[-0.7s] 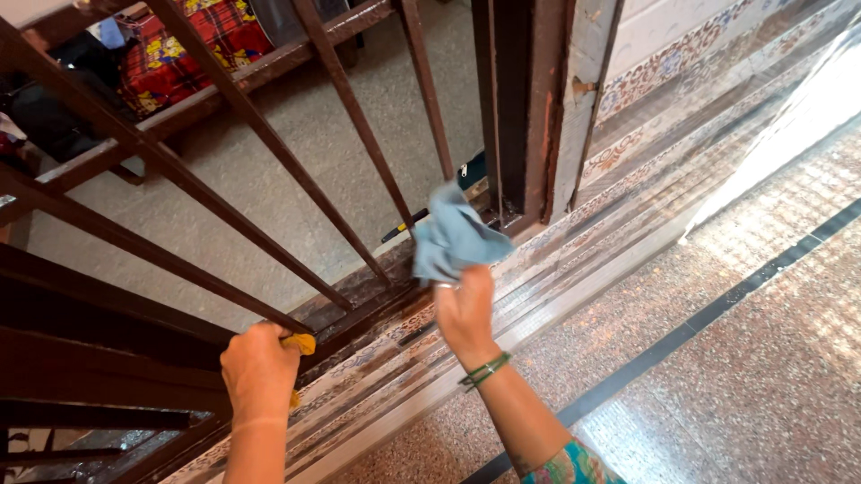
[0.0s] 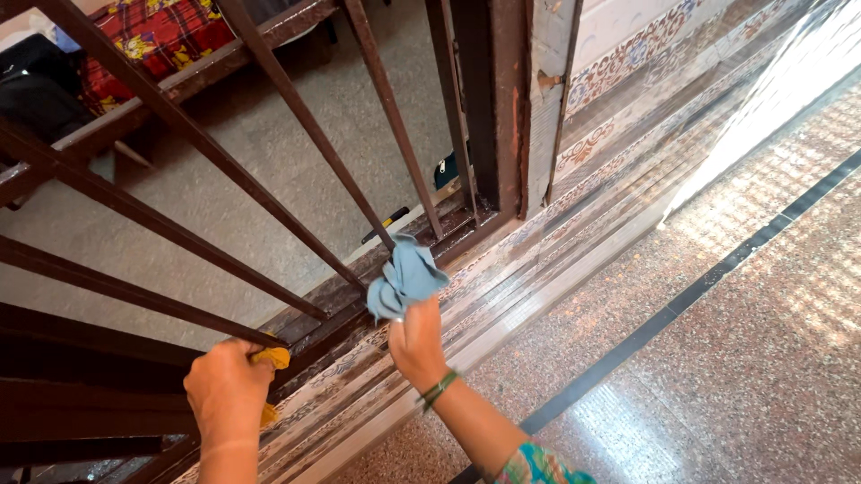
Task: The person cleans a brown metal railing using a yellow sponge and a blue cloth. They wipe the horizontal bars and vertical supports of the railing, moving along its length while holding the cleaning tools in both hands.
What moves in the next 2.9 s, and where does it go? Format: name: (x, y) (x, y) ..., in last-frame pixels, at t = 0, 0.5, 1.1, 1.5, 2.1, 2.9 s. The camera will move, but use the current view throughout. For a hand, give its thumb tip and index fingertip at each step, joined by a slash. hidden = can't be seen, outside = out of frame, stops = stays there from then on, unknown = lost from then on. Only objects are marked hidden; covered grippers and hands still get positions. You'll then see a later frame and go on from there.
blue cloth: (405, 278) (332, 296) (336, 329) (284, 340) (301, 347) (294, 356)
yellow sponge: (272, 360) (272, 358) (277, 356) (264, 361) (243, 370) outside
left hand: (269, 360)/(258, 345) (266, 360)/(258, 345) (264, 362)/(260, 345) (256, 359)/(258, 355) (252, 392)/(251, 376) (3, 483)/outside
right hand: (402, 302)/(390, 271) (327, 317)/(325, 266) (343, 351)/(326, 307) (325, 362)/(291, 322) (336, 363)/(303, 333) (327, 374)/(297, 343)

